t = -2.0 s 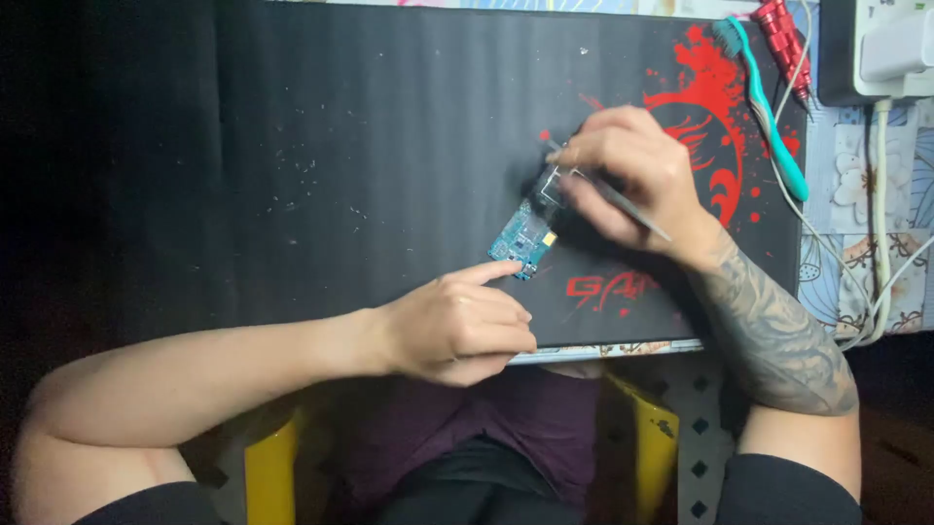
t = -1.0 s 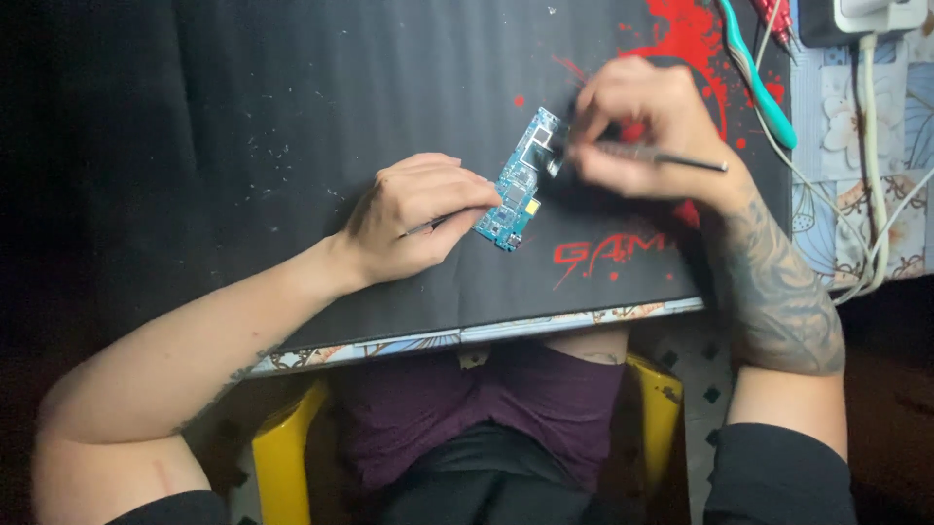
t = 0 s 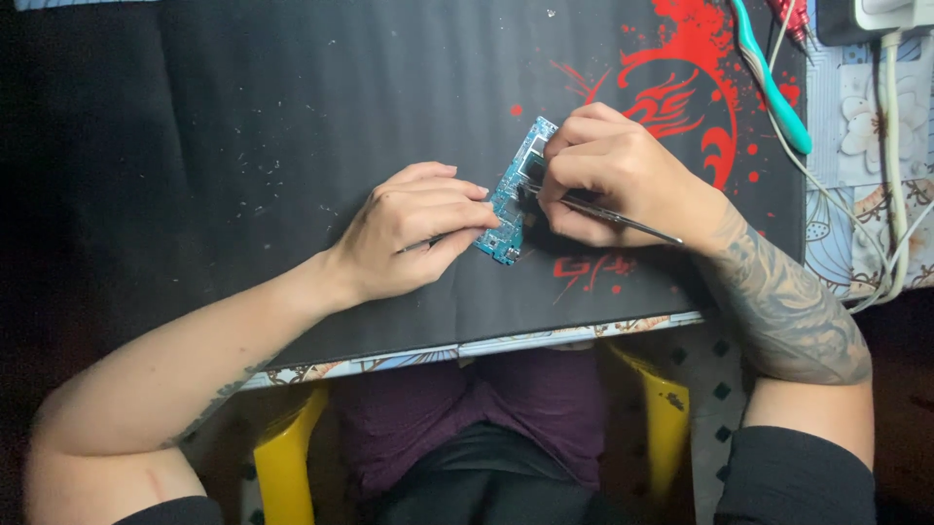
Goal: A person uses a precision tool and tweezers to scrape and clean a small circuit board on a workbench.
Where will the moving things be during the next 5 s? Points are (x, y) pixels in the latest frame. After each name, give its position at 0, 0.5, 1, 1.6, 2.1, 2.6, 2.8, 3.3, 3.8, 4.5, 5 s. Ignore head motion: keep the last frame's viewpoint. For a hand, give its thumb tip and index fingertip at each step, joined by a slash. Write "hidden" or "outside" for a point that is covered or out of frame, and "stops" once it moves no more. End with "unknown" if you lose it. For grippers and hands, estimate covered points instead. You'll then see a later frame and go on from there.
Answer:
small blue circuit board: (521, 191) (520, 191) (524, 195) (508, 187) (509, 188) (509, 186) (506, 195) (492, 190) (509, 185) stops
perforated metal tweezers: (610, 217) (605, 222) (596, 159) (572, 182) (576, 182) hidden hidden hidden (613, 168) (608, 208) (609, 210)
right hand: (544, 197)/(558, 213) (540, 200)/(566, 212) (545, 175)/(540, 130) (522, 203)/(516, 148) (517, 195)/(517, 149) (428, 403)/(387, 407) (499, 519)/outside (490, 520)/outside (538, 144)/(549, 136) (526, 187)/(555, 205) (526, 189)/(551, 207)

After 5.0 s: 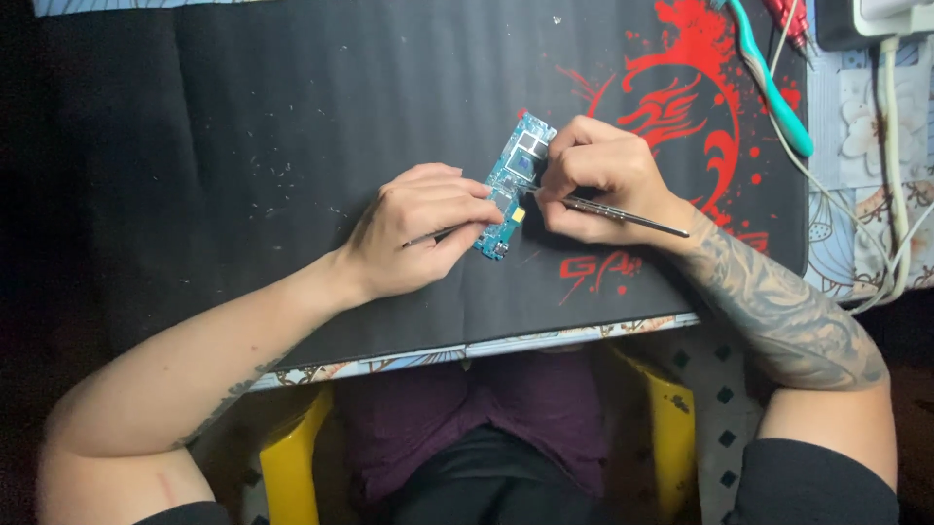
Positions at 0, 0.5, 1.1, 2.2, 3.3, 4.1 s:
perforated metal tweezers: (613, 213) (606, 224) (601, 230) (609, 219) (605, 226) (602, 226)

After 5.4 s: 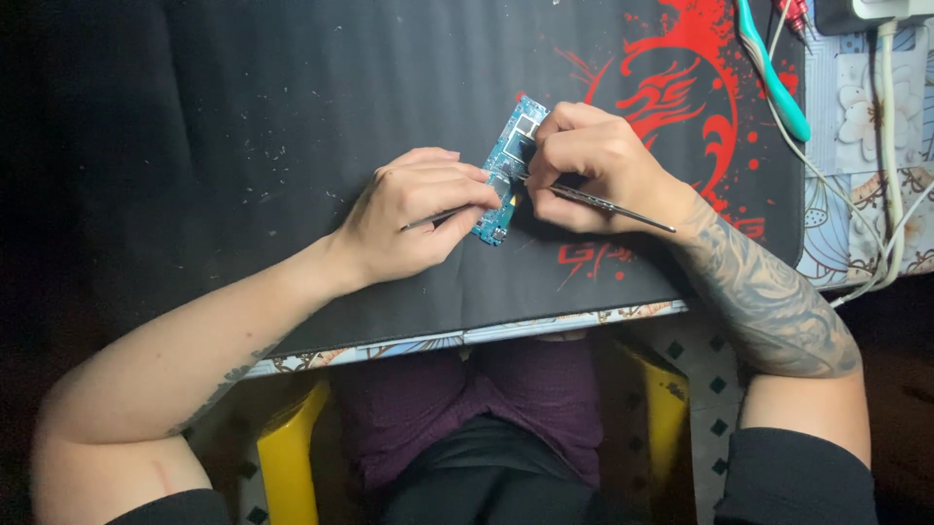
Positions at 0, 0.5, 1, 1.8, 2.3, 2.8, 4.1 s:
perforated metal tweezers: (601, 206) (600, 202) (599, 146) (599, 178) (606, 195) (602, 199) (587, 218)
right hand: (524, 183)/(550, 201) (525, 182)/(542, 195) (520, 127)/(541, 132) (519, 170)/(548, 179) (531, 178)/(560, 187) (524, 178)/(549, 187) (516, 178)/(543, 192)

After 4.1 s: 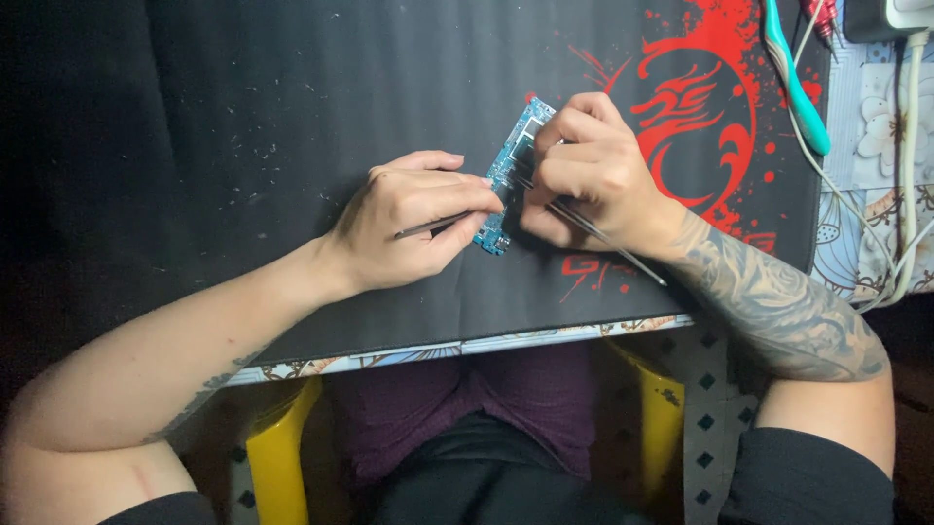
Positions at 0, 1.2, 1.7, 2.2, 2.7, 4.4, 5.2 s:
perforated metal tweezers: (595, 233) (607, 218) (608, 216) (621, 211) (612, 219) stops

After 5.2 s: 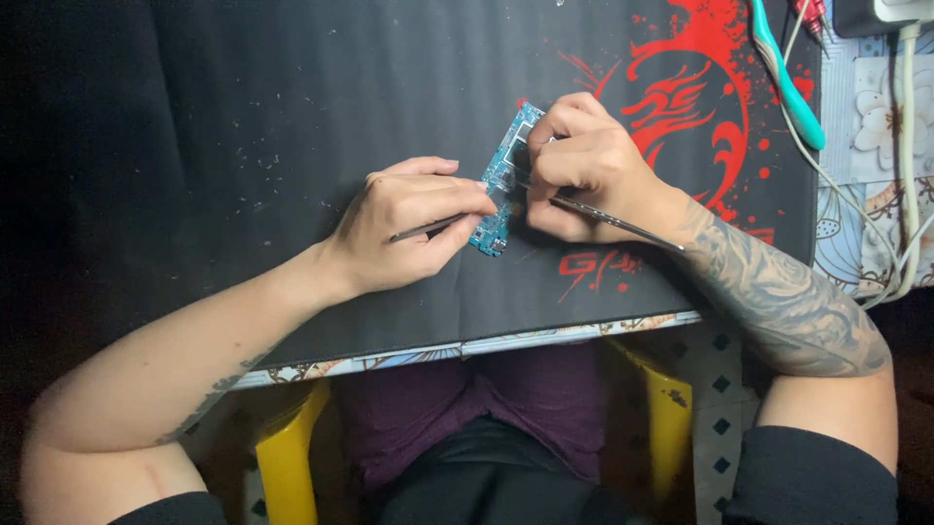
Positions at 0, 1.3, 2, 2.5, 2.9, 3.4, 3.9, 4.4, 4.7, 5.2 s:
perforated metal tweezers: (604, 217) (605, 210) (606, 212) (603, 218) (603, 217) (601, 219) (603, 216) (605, 181) (600, 187) (608, 179)
right hand: (529, 187)/(554, 209) (518, 184)/(550, 205) (521, 184)/(553, 204) (517, 189)/(550, 212) (517, 187)/(550, 211) (527, 186)/(553, 208) (528, 192)/(556, 206) (524, 169)/(550, 175) stops

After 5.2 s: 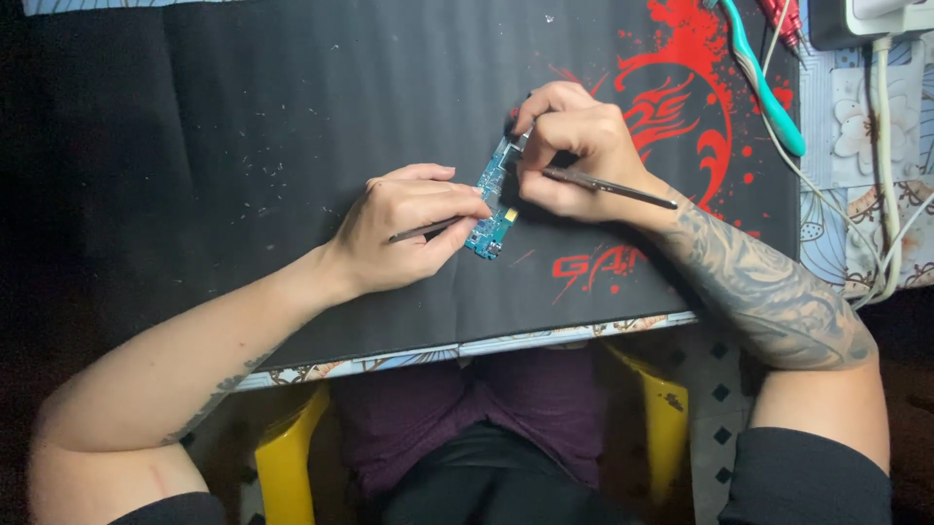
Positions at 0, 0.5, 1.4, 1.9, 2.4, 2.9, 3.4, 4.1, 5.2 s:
small blue circuit board: (499, 187) (500, 187) (499, 186) (501, 198) (510, 212) (507, 209) (507, 208) (507, 208) (520, 220)
perforated metal tweezers: (597, 184) (590, 189) (589, 187) (589, 177) (628, 150) (617, 164) (619, 162) (618, 163) (619, 148)
thin metal precision scraper: (426, 229) (427, 231) (426, 230) (428, 232) (453, 196) (452, 197) (456, 198) (455, 198) hidden
left hand: (468, 217)/(485, 215) (468, 218)/(485, 217) (468, 218)/(484, 217) (474, 222)/(487, 219) (500, 185)/(511, 191) (495, 188)/(507, 189) stops
right hand: (519, 175)/(537, 177) (521, 175)/(544, 181) (524, 174)/(543, 179) (507, 175)/(534, 177) (545, 182)/(574, 181) (540, 184)/(565, 187) (537, 188)/(565, 190) (539, 191)/(563, 191) (540, 146)/(552, 140)

